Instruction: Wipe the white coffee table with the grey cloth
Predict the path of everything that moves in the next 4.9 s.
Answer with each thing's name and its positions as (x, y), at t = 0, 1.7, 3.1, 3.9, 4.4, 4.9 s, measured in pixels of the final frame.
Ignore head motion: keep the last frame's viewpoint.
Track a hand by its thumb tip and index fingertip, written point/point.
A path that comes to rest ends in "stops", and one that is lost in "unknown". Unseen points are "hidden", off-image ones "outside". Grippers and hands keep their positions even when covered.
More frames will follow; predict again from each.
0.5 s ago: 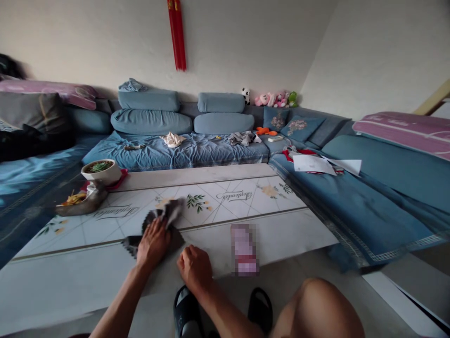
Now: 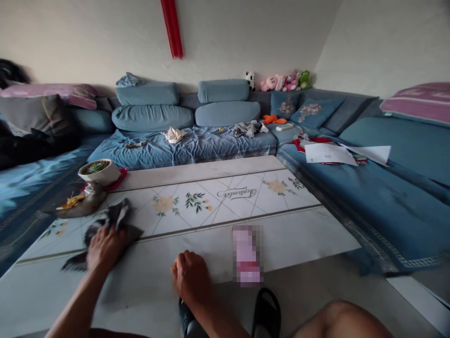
grey cloth: hidden (67, 262) (139, 200) (202, 224) (57, 267) (194, 228)
right hand: (177, 263)/(177, 266) (181, 259)/(184, 269) (165, 276)/(172, 275) (183, 265)/(180, 277) unknown

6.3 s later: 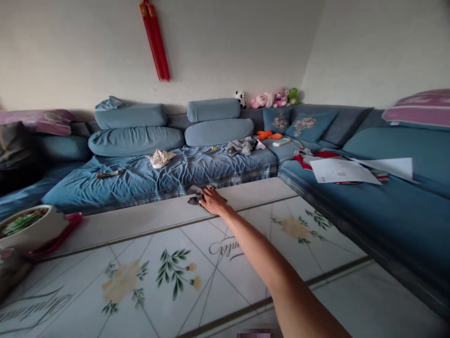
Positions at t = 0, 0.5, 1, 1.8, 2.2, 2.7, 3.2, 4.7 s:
grey cloth: (202, 197) (283, 184) (388, 284) (87, 331) (196, 260) outside outside (147, 290)
right hand: (200, 199)/(201, 192) (283, 185)/(286, 184) (396, 297)/(386, 289) outside/(89, 323) (181, 286)/(184, 266) outside outside unknown

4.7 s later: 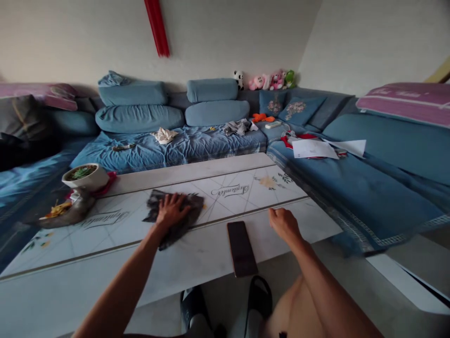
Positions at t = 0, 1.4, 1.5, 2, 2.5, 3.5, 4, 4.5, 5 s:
grey cloth: (173, 213) (152, 198) (151, 197) (171, 238) (188, 206) (148, 242) (206, 201) (185, 178) (256, 187)

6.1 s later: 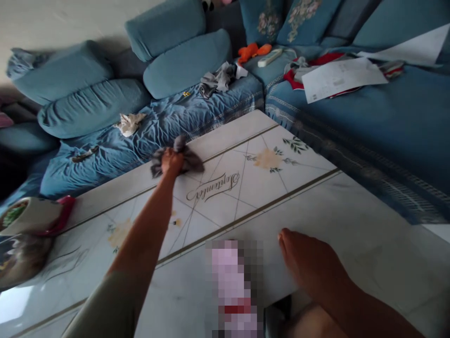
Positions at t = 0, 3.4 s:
grey cloth: (176, 159) (165, 241)
left hand: (183, 153)/(177, 151) (169, 237)/(162, 216)
right hand: (286, 239)/(288, 251) (203, 212)/(211, 208)

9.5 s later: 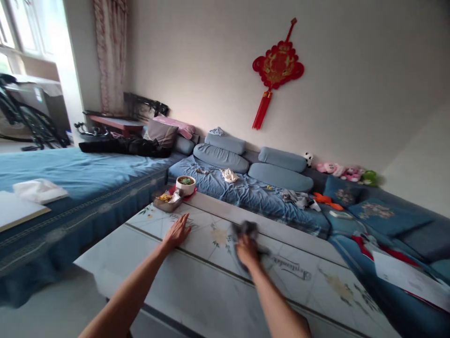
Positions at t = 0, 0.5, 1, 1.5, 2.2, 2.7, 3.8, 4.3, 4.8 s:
grey cloth: (247, 243) (242, 246) (166, 267) (183, 243) (193, 256) (180, 240) hidden hidden (238, 228)
left hand: (190, 227)/(190, 214) (118, 252)/(125, 238) (118, 254)/(127, 237) (118, 250)/(125, 234) (210, 268)/(211, 251) (195, 244)/(193, 235) unknown
right hand: (221, 246)/(220, 234) (237, 249)/(234, 241) (171, 282)/(161, 267) (175, 252)/(174, 240) (261, 308)/(263, 289) (302, 327)/(293, 304) (248, 232)/(247, 246) (265, 236)/(260, 246) (263, 234)/(255, 243)

